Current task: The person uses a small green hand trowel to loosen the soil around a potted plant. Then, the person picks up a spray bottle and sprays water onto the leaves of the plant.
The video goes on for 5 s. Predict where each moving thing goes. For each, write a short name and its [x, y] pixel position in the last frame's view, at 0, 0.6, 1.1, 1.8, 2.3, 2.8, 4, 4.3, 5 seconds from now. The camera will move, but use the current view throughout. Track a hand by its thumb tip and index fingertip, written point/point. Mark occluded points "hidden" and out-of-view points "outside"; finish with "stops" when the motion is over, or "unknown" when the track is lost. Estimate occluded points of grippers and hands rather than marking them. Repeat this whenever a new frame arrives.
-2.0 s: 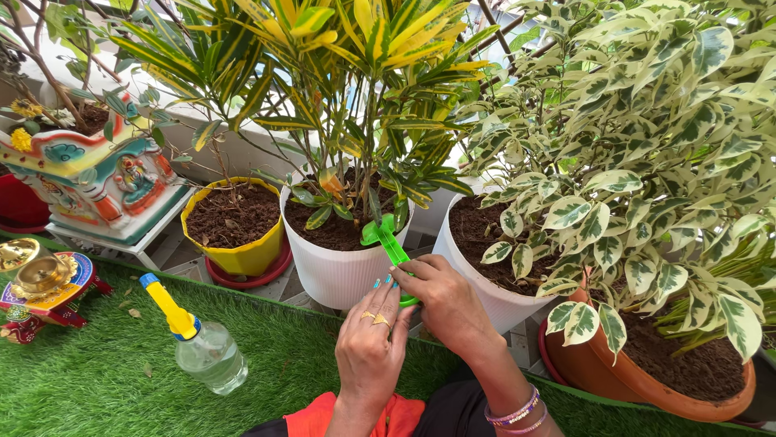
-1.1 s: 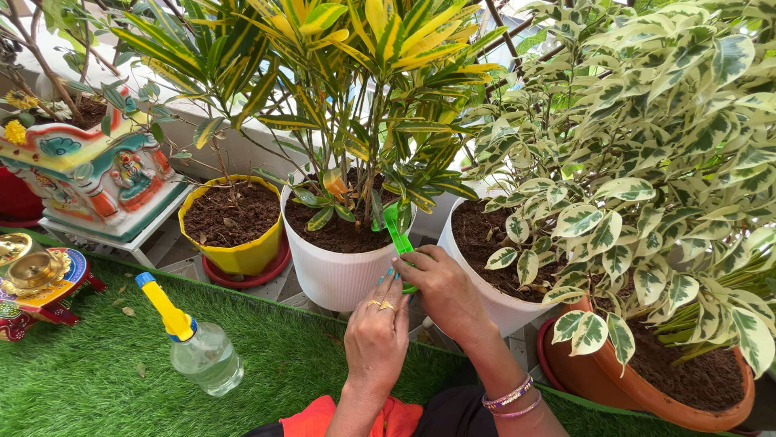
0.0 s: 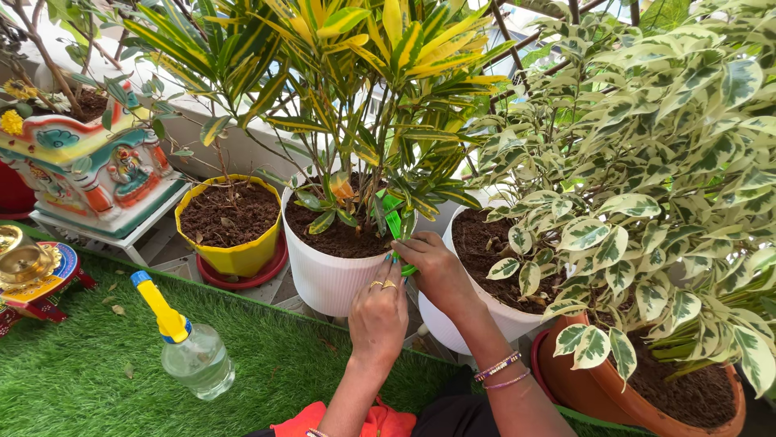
small green plastic trowel: [396, 228] [398, 217] [400, 215] [408, 217] [393, 204] [396, 218] [419, 219] [415, 226] [407, 208]
left hand: [400, 284]/[395, 263] [405, 274]/[404, 248] [416, 277]/[419, 237] [464, 280]/[441, 239] [460, 257]/[437, 222] [461, 270]/[436, 235] [436, 289]/[430, 252] [427, 285]/[424, 244] [423, 262]/[414, 226]
right hand: [414, 268]/[395, 244] [420, 263]/[409, 234] [419, 256]/[419, 233] [429, 246]/[430, 224] [420, 225]/[425, 213] [420, 244]/[426, 227] [443, 256]/[431, 223] [437, 264]/[431, 232] [428, 238]/[412, 224]

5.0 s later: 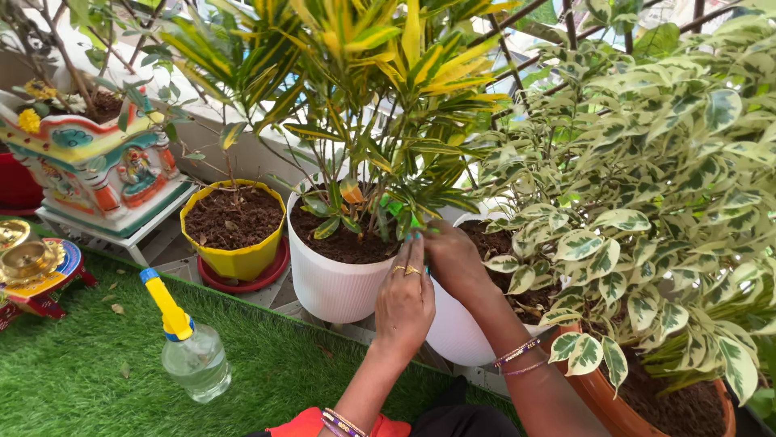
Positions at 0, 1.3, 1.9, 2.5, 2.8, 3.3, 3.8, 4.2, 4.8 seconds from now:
small green plastic trowel: [409, 218] [370, 269] [352, 267] [339, 250] [335, 247] [343, 256] [356, 269] [365, 277] [382, 278]
left hand: [423, 272]/[415, 237] [388, 327]/[389, 284] [365, 322]/[365, 286] [348, 300]/[345, 264] [344, 292]/[342, 256] [356, 305]/[351, 267] [364, 318]/[364, 283] [370, 327]/[376, 291] [374, 326]/[383, 293]
right hand: [429, 249]/[413, 235] [406, 321]/[393, 290] [385, 315]/[370, 290] [362, 297]/[352, 269] [357, 291]/[346, 264] [365, 299]/[357, 275] [383, 313]/[369, 286] [392, 321]/[379, 295] [398, 325]/[388, 296]

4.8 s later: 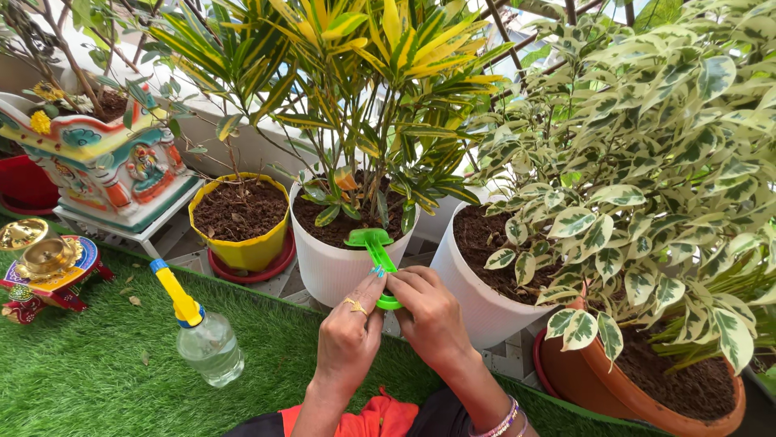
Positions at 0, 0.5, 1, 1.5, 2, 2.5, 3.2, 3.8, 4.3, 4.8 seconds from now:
small green plastic trowel: [380, 259] [393, 259] [397, 259] [391, 264] [375, 257] [362, 252] [375, 254] [394, 262] [400, 268] [402, 282]
left hand: [374, 306]/[381, 273] [386, 306]/[393, 275] [393, 307]/[401, 276] [398, 309]/[402, 279] [379, 285]/[382, 253] [375, 293]/[379, 258] [381, 302]/[391, 268] [397, 303]/[405, 271] [398, 310]/[407, 278] [398, 339]/[407, 302]
right hand: [397, 304]/[386, 275] [415, 305]/[400, 275] [423, 309]/[407, 279] [422, 309]/[406, 281] [398, 283]/[388, 258] [400, 292]/[391, 261] [408, 298]/[396, 267] [424, 306]/[406, 277] [426, 311]/[413, 284] [427, 335]/[414, 302]

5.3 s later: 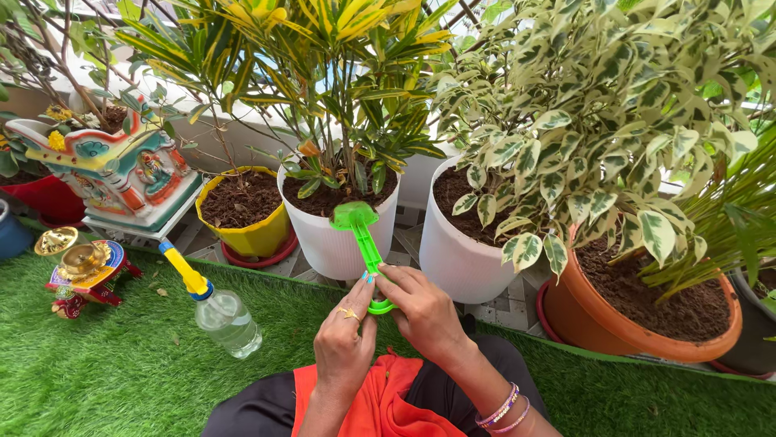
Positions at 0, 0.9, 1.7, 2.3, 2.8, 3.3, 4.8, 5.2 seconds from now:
small green plastic trowel: [367, 251] [369, 254] [385, 270] [394, 271] [394, 286] [398, 288] [396, 293] [396, 297]
left hand: [368, 313]/[371, 277] [368, 315]/[372, 280] [384, 335]/[390, 301] [394, 357]/[396, 321] [379, 323]/[381, 299] [383, 317]/[383, 301] [381, 329]/[381, 315] [386, 339]/[383, 315]
right hand: [393, 306]/[380, 277] [394, 309]/[380, 277] [419, 323]/[401, 301] [426, 340]/[407, 318] [398, 315]/[397, 312] [395, 312]/[395, 305] [396, 327]/[391, 306] [393, 336]/[389, 308]

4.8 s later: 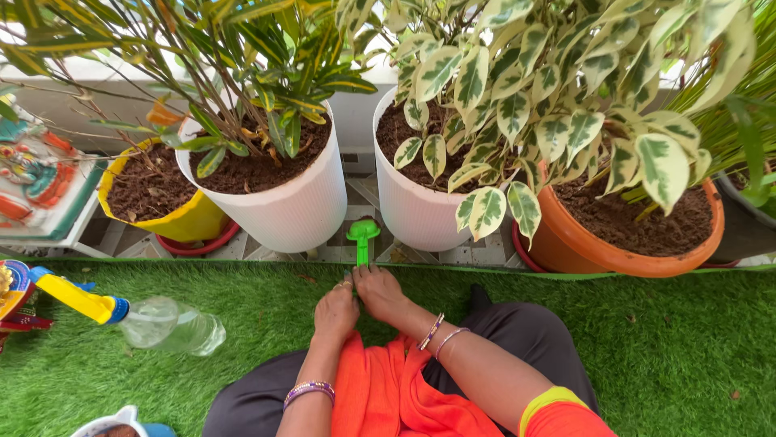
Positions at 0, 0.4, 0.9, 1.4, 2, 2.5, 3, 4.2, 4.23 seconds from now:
clear spray bottle with yellow and blue nozzle: [143, 320] [143, 320] [143, 320] [143, 320] [143, 320] [143, 320] [154, 331] [315, 293] [318, 289]
left hand: [352, 297]/[349, 282] [358, 308]/[351, 283] [358, 305]/[353, 280] [346, 293]/[341, 269] [157, 290]/[81, 281] [112, 277]/[18, 298] [107, 284]/[88, 288] [283, 273]/[299, 259] [291, 279]/[300, 258]
right hand: [367, 292]/[358, 270] [366, 303]/[356, 274] [369, 302]/[357, 274] [355, 308]/[349, 270] [222, 329]/[219, 284] [155, 350]/[162, 289] [125, 357]/[117, 297] [238, 285]/[257, 268] [242, 281]/[260, 264]

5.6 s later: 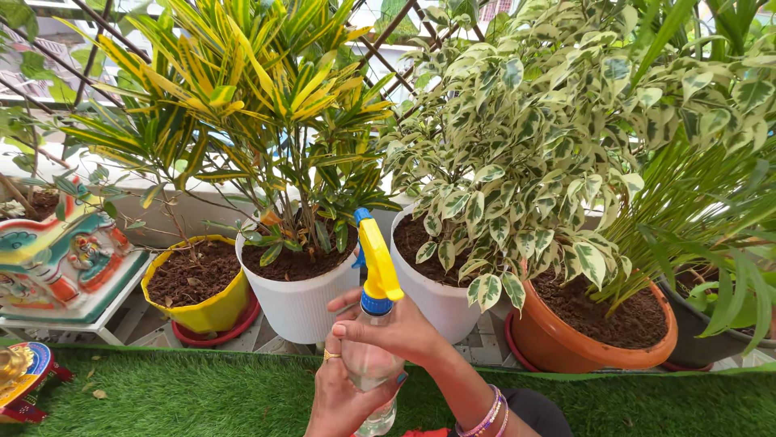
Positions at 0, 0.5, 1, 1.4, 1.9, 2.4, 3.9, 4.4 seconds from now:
clear spray bottle with yellow and blue nozzle: [375, 334] [380, 342] [380, 349] [383, 354] [386, 352] [400, 344] [437, 388] [434, 380]
left hand: [397, 378]/[352, 321] [403, 390]/[354, 324] [406, 397]/[349, 327] [347, 391]/[321, 318] [269, 219]/[272, 208] [277, 139]/[284, 140] [315, 160]/[320, 159] [312, 163]/[320, 154]
right hand: [345, 330]/[352, 267] [348, 322]/[363, 268] [344, 330]/[356, 276] [344, 330]/[353, 285] [351, 322]/[359, 286] [361, 320]/[371, 275] [384, 354]/[398, 307] [377, 347]/[390, 299]

